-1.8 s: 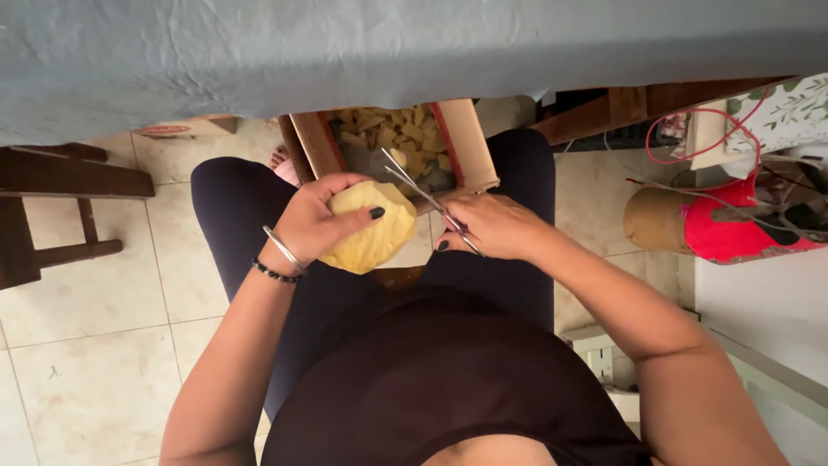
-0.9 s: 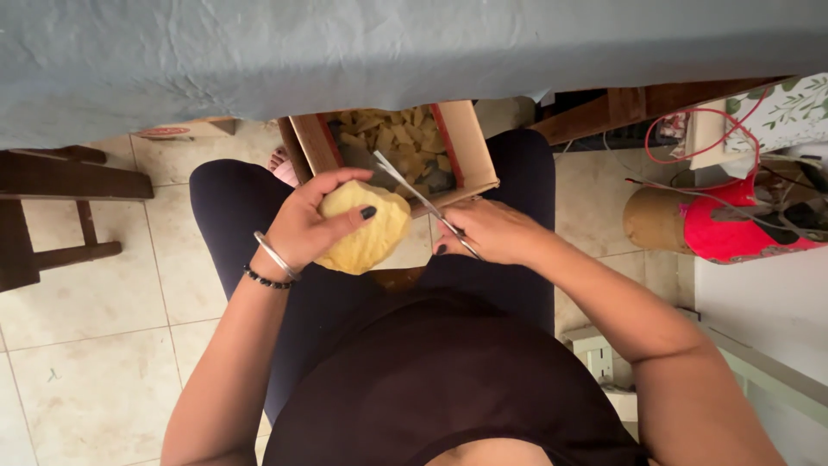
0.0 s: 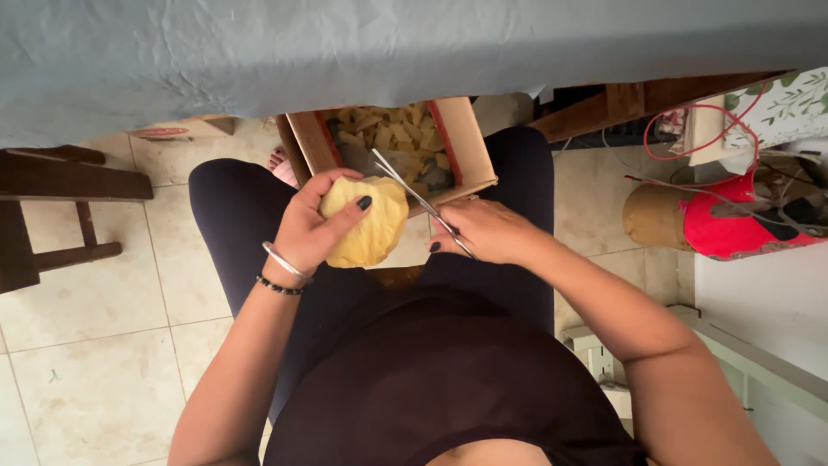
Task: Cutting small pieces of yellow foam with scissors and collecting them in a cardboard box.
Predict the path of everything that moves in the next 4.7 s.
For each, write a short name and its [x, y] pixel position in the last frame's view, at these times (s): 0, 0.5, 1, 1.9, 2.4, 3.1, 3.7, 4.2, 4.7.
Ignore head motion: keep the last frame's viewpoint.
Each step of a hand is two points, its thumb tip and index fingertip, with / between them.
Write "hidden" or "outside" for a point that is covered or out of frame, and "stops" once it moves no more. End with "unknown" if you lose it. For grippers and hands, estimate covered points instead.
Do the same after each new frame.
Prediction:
yellow foam block: [366, 224] [366, 229] [365, 235] [360, 219] [379, 227] [371, 218] [384, 226] [369, 216] [377, 221]
metal scissors: [427, 206] [416, 220] [427, 233] [425, 209] [417, 207] [421, 213] [426, 213] [433, 201] [426, 215]
left hand: [371, 204]/[362, 178] [374, 207]/[366, 184] [367, 230]/[345, 186] [360, 201]/[339, 160] [396, 238]/[370, 167] [384, 209]/[366, 176] [400, 221]/[386, 191] [384, 217]/[374, 179] [390, 228]/[377, 189]
right hand: [427, 247]/[455, 232] [422, 258]/[449, 243] [431, 283]/[454, 249] [427, 255]/[444, 246] [401, 243]/[417, 241] [421, 253]/[442, 242] [429, 260]/[451, 226] [431, 246]/[450, 237] [426, 255]/[447, 241]

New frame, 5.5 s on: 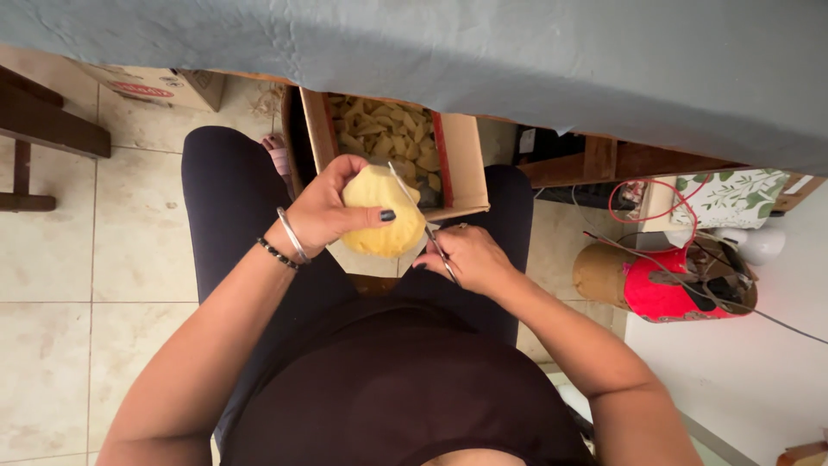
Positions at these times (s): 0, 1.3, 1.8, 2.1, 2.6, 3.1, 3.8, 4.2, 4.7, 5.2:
yellow foam block: [383, 212] [375, 210] [387, 230] [382, 222] [387, 241] [373, 212] [374, 216] [396, 197] [391, 239] [409, 247]
metal scissors: [424, 224] [431, 213] [428, 234] [423, 225] [426, 233] [432, 224] [427, 214] [456, 204] [459, 177] [475, 176]
left hand: [392, 217]/[374, 174] [387, 215]/[372, 178] [397, 215]/[396, 197] [393, 204]/[392, 187] [402, 225]/[403, 205] [384, 220]/[378, 177] [386, 221]/[377, 194] [402, 225]/[414, 211] [413, 260]/[378, 151] [426, 269]/[410, 207]
right hand: [416, 262]/[434, 256] [424, 249]/[440, 250] [420, 283]/[431, 260] [415, 265]/[429, 260] [415, 279]/[433, 259] [428, 275]/[450, 249] [419, 257]/[434, 258] [445, 211]/[413, 221] [413, 236]/[411, 208] [430, 236]/[430, 212]

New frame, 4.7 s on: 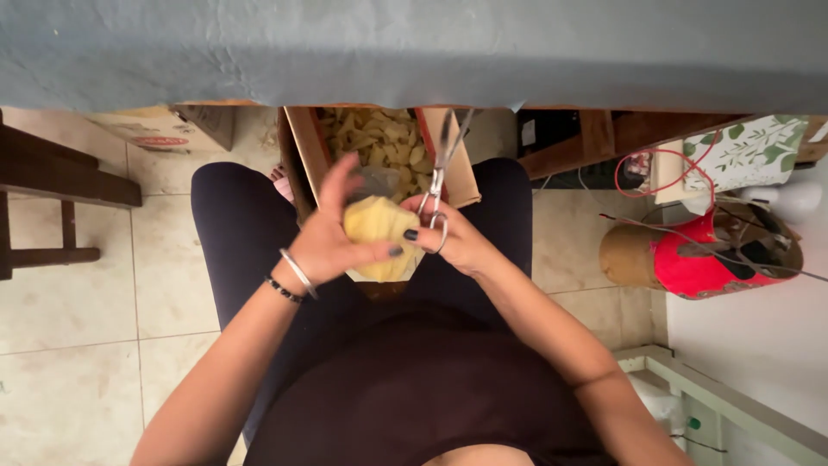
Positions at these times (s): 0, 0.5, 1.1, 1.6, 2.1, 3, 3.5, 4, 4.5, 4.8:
yellow foam block: [380, 237] [401, 244] [368, 219] [360, 210] [363, 219] [361, 210] [359, 206] [371, 215] [354, 204] [354, 199]
metal scissors: [440, 171] [455, 167] [413, 223] [408, 211] [408, 226] [412, 226] [411, 216] [411, 230] [412, 215] [408, 223]
left hand: [399, 252]/[354, 156] [418, 262]/[398, 206] [383, 220]/[374, 196] [375, 210]/[366, 184] [371, 216]/[362, 182] [372, 218]/[348, 179] [374, 210]/[353, 174] [379, 224]/[364, 184] [360, 214]/[340, 161] [364, 213]/[339, 155]
right hand: [403, 233]/[400, 207] [420, 231]/[417, 208] [412, 276]/[432, 250] [406, 246]/[422, 250] [407, 273]/[426, 251] [407, 272]/[432, 248] [403, 253]/[418, 255] [403, 267]/[418, 260] [408, 253]/[417, 260] [408, 273]/[431, 250]

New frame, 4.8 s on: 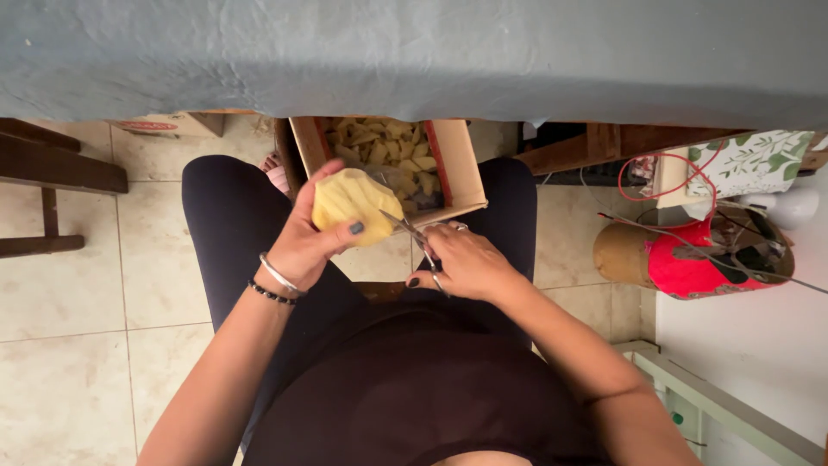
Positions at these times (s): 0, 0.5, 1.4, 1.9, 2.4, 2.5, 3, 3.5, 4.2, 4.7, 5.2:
yellow foam block: [357, 207] [356, 214] [364, 227] [353, 220] [356, 224] [355, 229] [354, 218] [369, 237] [369, 219] [406, 222] [364, 229]
metal scissors: [411, 229] [401, 227] [410, 241] [402, 236] [414, 242] [410, 244] [404, 234] [409, 243] [445, 212] [451, 203] [433, 231]
left hand: [368, 224]/[341, 159] [372, 218]/[348, 185] [372, 234]/[363, 191] [358, 226]/[348, 180] [372, 252]/[344, 188] [371, 248]/[344, 202] [373, 225]/[347, 189] [383, 249]/[370, 209] [369, 244]/[344, 173] [429, 289]/[406, 197] [372, 236]/[348, 179]
right hand: [410, 282]/[434, 257] [399, 265]/[421, 258] [405, 289]/[430, 270] [403, 274]/[422, 272] [412, 290]/[435, 259] [409, 291]/[435, 257] [402, 268]/[429, 262] [403, 280]/[427, 259] [426, 246]/[415, 238] [423, 236]/[421, 245] [424, 284]/[441, 264]

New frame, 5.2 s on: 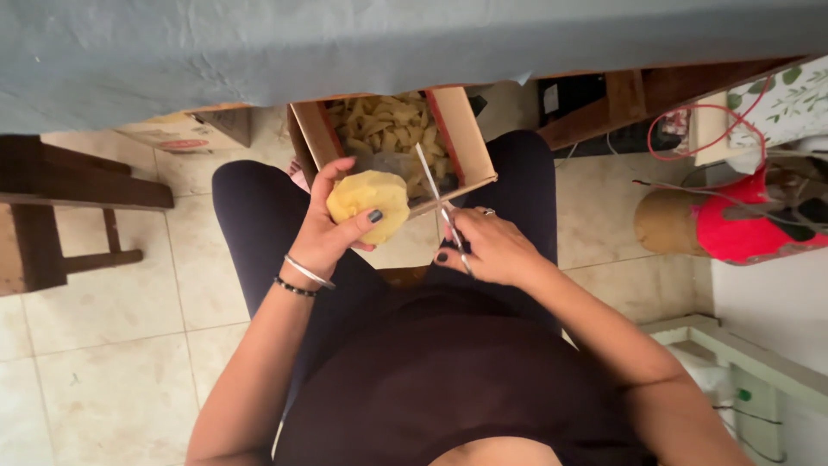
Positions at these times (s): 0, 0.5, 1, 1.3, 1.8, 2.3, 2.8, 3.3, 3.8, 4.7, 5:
yellow foam block: [369, 207] [381, 209] [378, 197] [376, 203] [383, 200] [390, 204] [382, 204] [391, 196] [384, 199] [390, 206] [394, 209]
metal scissors: [440, 205] [421, 215] [425, 205] [437, 202] [431, 213] [424, 206] [426, 204] [434, 204] [426, 213] [423, 210] [420, 209]
left hand: [375, 212]/[349, 160] [394, 209]/[386, 185] [388, 192]/[379, 176] [374, 212]/[372, 172] [385, 199]/[384, 178] [390, 200]/[391, 187] [387, 200]/[385, 179] [387, 225]/[379, 160] [385, 198]/[388, 182] [393, 211]/[394, 199] [397, 210]/[389, 208]
right hand: [434, 257]/[452, 237] [417, 262]/[442, 234] [426, 240]/[447, 235] [436, 245]/[457, 236] [435, 263]/[455, 231] [424, 244]/[451, 227] [428, 237]/[448, 233] [430, 247]/[455, 229] [420, 257]/[443, 238] [424, 259]/[449, 231] [421, 246]/[449, 232]

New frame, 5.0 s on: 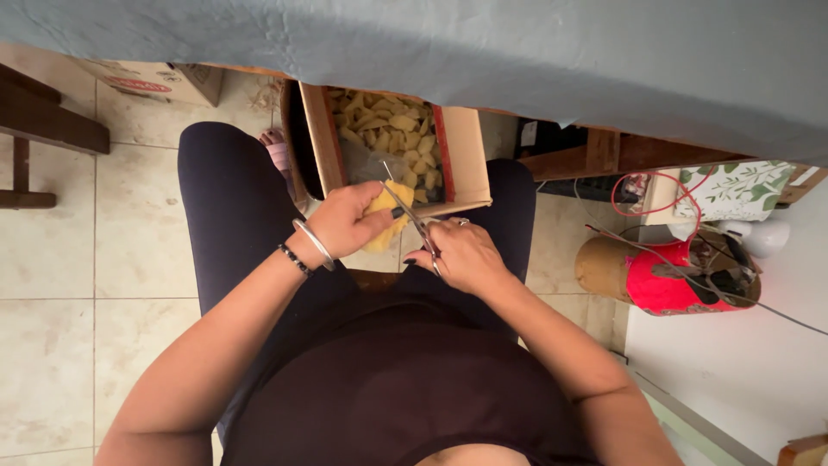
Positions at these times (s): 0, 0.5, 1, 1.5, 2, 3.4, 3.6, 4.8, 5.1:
yellow foam block: [388, 214] [389, 214] [378, 204] [398, 200] [372, 203] [376, 211] [376, 208] [381, 218] [376, 208]
metal scissors: [414, 219] [416, 222] [422, 210] [463, 165] [441, 213] [410, 218] [410, 218] [413, 227] [409, 222]
left hand: [391, 215]/[381, 211] [393, 223]/[391, 209] [392, 212]/[386, 181] [395, 233]/[387, 153] [378, 217]/[365, 168] [380, 218]/[378, 185] [384, 215]/[380, 184] [391, 224]/[383, 189] [381, 211]/[369, 172]
right hand: [409, 257]/[437, 248] [411, 264]/[433, 254] [411, 253]/[428, 247] [428, 202]/[424, 219] [429, 256]/[436, 242] [405, 254]/[436, 245] [406, 254]/[435, 248] [404, 273]/[431, 252] [406, 258]/[428, 253]

